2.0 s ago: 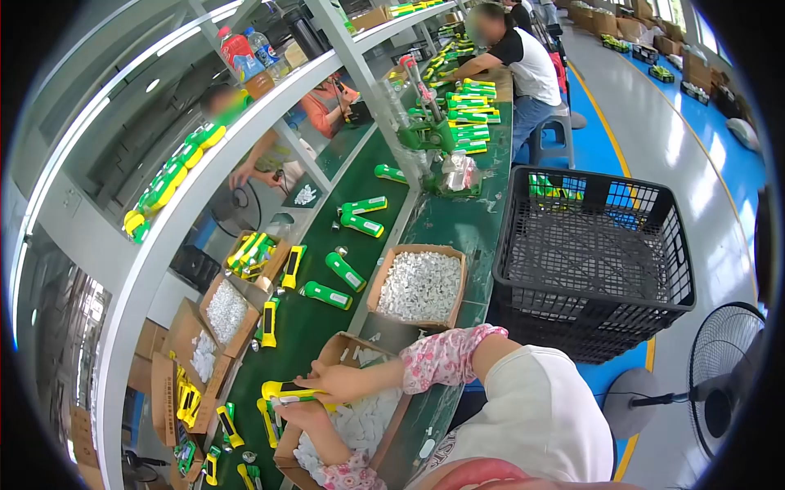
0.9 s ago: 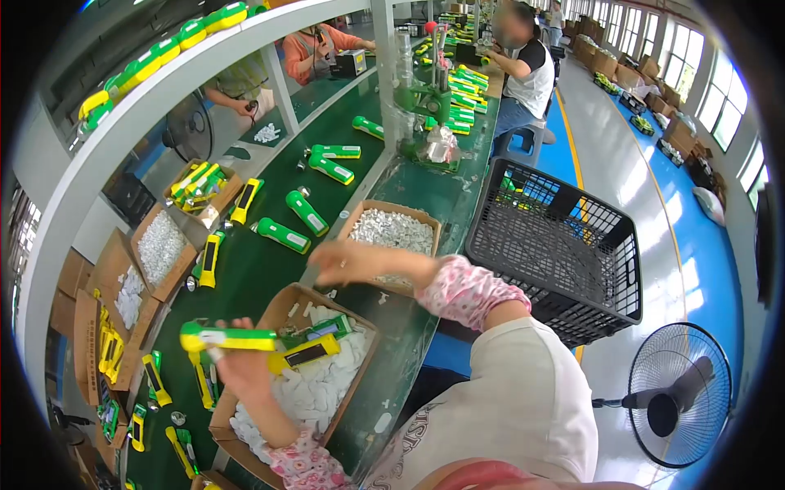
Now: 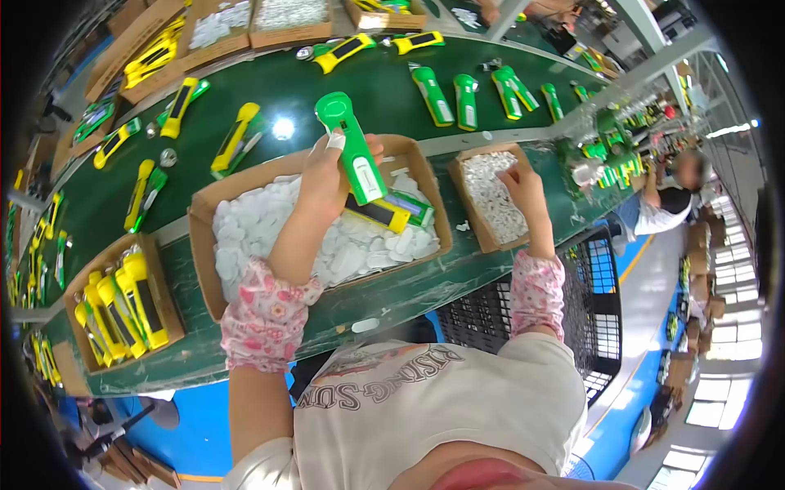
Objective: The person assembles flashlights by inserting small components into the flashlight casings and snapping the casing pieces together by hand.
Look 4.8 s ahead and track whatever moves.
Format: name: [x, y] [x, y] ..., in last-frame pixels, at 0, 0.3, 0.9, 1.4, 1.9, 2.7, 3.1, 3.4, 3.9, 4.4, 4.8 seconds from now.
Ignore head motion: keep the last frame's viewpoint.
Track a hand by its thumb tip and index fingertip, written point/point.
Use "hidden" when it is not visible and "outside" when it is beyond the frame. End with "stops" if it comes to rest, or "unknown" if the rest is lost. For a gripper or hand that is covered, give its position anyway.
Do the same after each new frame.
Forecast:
green and yellow flashlight: [351, 147] [378, 157] [373, 150] [348, 88] [350, 99] [376, 89] stops
green and yellow flashlight: [418, 42] [418, 42] [418, 42] [418, 42] [417, 38] [303, 124] [312, 127] [326, 126] [340, 125] [333, 125] [318, 131]
left hand: [342, 131]/[356, 131] [371, 139]/[378, 128] [375, 156]/[365, 124] [353, 65]/[357, 72] [349, 82]/[336, 71] [277, 114]/[303, 107] [290, 116]/[310, 107] [277, 117]/[325, 100] [330, 128]/[329, 104] [306, 130]/[318, 117] [300, 129]/[308, 120]
right hand: [500, 175]/[510, 176] [437, 137]/[446, 133] [381, 145]/[398, 118] [442, 54]/[448, 33] [435, 49]/[434, 34] [368, 227]/[363, 219] [342, 263]/[336, 249] [354, 264]/[352, 255] [346, 135]/[339, 112] [358, 148]/[363, 116] [353, 144]/[348, 127]

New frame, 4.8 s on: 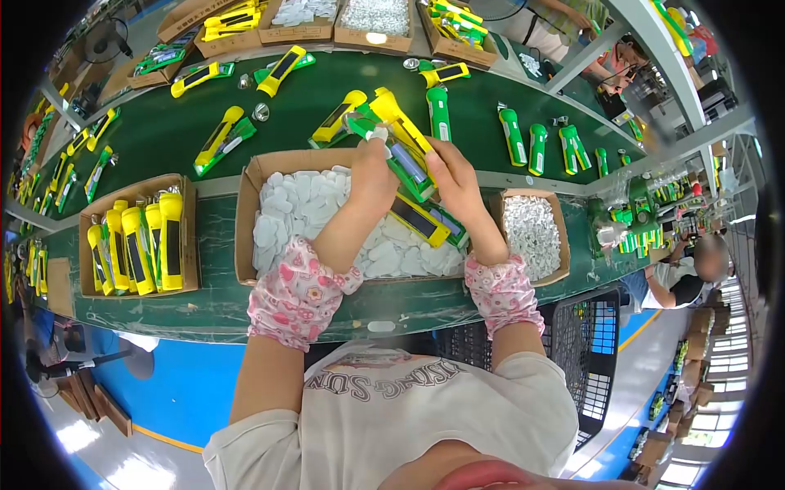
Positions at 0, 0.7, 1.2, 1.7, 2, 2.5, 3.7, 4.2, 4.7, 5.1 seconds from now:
green and yellow flashlight: [400, 138] [412, 180] [445, 161] [409, 152] [401, 142] [432, 156] [401, 117] [343, 93] [346, 107] [346, 107]
green and yellow flashlight: [444, 73] [444, 73] [444, 73] [444, 73] [444, 73] [444, 73] [444, 73] [461, 82] [475, 70] [389, 106]
left hand: [381, 131]/[389, 126] [383, 144]/[393, 140] [405, 136]/[425, 140] [398, 129]/[411, 143] [374, 117]/[399, 127] [418, 144]/[431, 143] [391, 99]/[398, 101] [338, 84]/[336, 85] [391, 89]/[382, 92] [375, 109]/[418, 107]
right hand: [428, 158]/[425, 143] [411, 192]/[404, 156] [443, 205]/[464, 167] [518, 256]/[523, 242] [524, 255]/[528, 246] [535, 240]/[534, 232] [459, 90]/[462, 81] [473, 72]/[469, 64] [488, 92]/[495, 68] [405, 147]/[435, 110]

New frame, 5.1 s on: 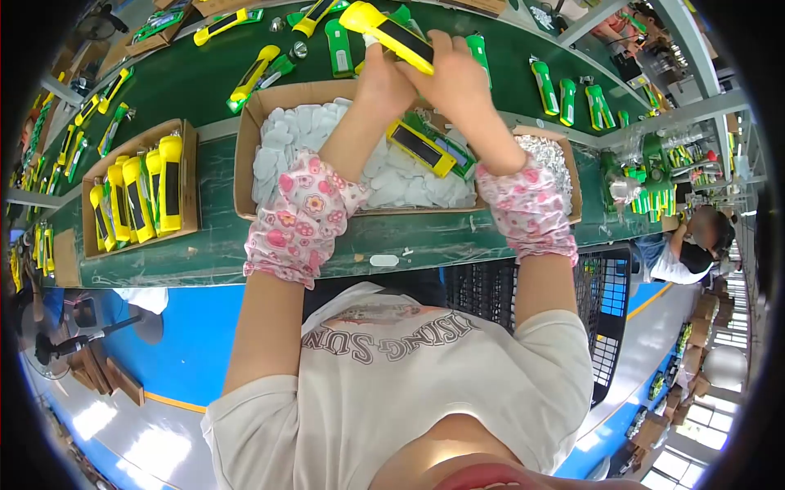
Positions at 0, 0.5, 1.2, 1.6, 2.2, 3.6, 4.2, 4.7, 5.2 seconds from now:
green and yellow flashlight: [389, 36] [379, 48] [412, 54] [410, 54] [397, 55] [398, 61] [388, 68] [445, 84] [442, 87]
left hand: [372, 35]/[417, 33] [358, 32]/[377, 33] [378, 33]/[422, 35] [394, 42]/[413, 38] [375, 44]/[392, 35] [400, 52]/[411, 48] [365, 42]/[394, 52] [443, 69]/[449, 68] [445, 91]/[439, 68]
right hand: [403, 68]/[434, 34] [414, 122]/[414, 108] [416, 54]/[411, 31] [417, 48]/[419, 34] [437, 66]/[426, 69] [431, 103]/[426, 69] [531, 191]/[534, 185] [470, 81]/[470, 70] [451, 82]/[464, 67]

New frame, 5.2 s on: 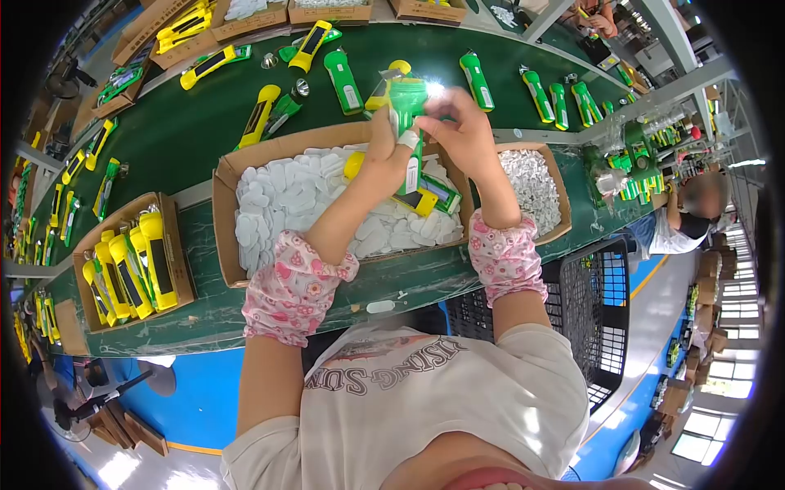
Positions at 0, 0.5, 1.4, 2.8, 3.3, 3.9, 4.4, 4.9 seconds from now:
green and yellow flashlight: [408, 132] [403, 140] hidden [488, 91] stops
green and yellow flashlight: [390, 81] [390, 81] [415, 77] [371, 110] [377, 114] [382, 118] [373, 109] [363, 110]
left hand: [413, 133]/[403, 107] [391, 115]/[398, 110] [419, 102]/[400, 79] [350, 94]/[384, 99] [352, 98]/[383, 86] [365, 110]/[378, 85] [377, 115]/[371, 98] [336, 107]/[352, 105]
right hand: [418, 123]/[429, 104] [399, 163]/[409, 122] [453, 80]/[453, 68] [397, 152]/[394, 134] [382, 100]/[384, 84] [382, 114]/[383, 99] [400, 142]/[402, 114] [394, 127]/[387, 111]

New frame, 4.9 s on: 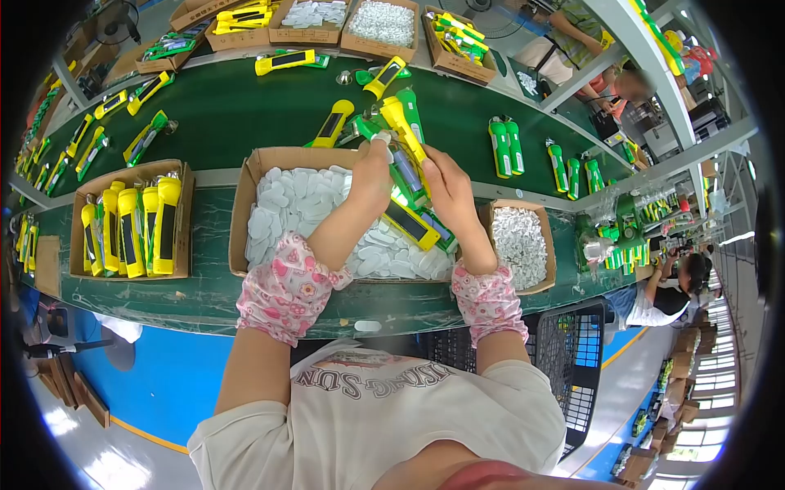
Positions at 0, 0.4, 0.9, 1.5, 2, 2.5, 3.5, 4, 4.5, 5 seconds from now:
green and yellow flashlight: [402, 143] [392, 146] [398, 145] [386, 157] [377, 151] [382, 149] [434, 185] [378, 145] [320, 101] [325, 111]
green and yellow flashlight: [385, 77] [385, 77] [385, 77] [385, 77] [385, 77] [385, 77] [385, 77] [385, 77] [404, 85] [400, 107]
left hand: [381, 134]/[392, 137] [387, 141]/[387, 139] [394, 143]/[397, 134] [386, 129]/[388, 122] [379, 129]/[384, 134] [364, 131]/[383, 135] [434, 184]/[433, 160] [378, 132]/[379, 123] [320, 91]/[321, 93] [354, 67]/[390, 88]
right hand: [429, 162]/[424, 148] [416, 170]/[414, 152] [418, 172]/[421, 147] [402, 197]/[410, 157] [508, 248]/[508, 236] [510, 253]/[513, 249] [444, 174]/[448, 165] [393, 121]/[402, 112] [416, 76]/[407, 68] [437, 110]/[426, 84]

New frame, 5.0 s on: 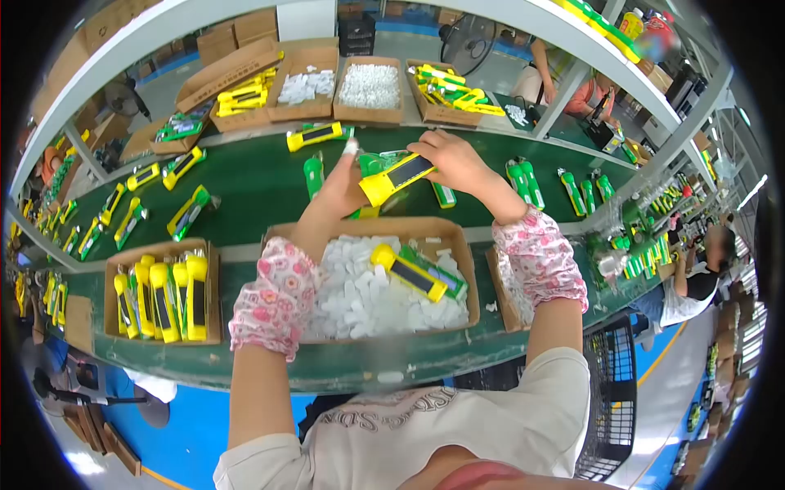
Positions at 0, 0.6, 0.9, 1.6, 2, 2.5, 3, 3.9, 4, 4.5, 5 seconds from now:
green and yellow flashlight: [396, 175] [376, 183] [348, 196] [393, 208] [407, 208] [408, 212] [406, 214] [394, 214] [387, 211] [406, 233] [397, 204]
left hand: [351, 144]/[386, 157] [345, 186]/[398, 180] [326, 180]/[354, 178] [374, 192]/[393, 192] [379, 198]/[400, 187] [396, 204]/[406, 188] [388, 204]/[399, 199] [377, 206]/[387, 196] [379, 208]/[388, 202] [390, 203]/[396, 192] [378, 189]/[402, 186]
right hand: [430, 170]/[414, 150] [384, 217]/[413, 176] [397, 278]/[400, 275] [396, 299]/[394, 290] [436, 222]/[434, 214] [415, 214]/[414, 194] [427, 225]/[426, 211] [403, 241]/[407, 209] [405, 244]/[407, 211] [423, 265]/[428, 239] [526, 270]/[525, 255]

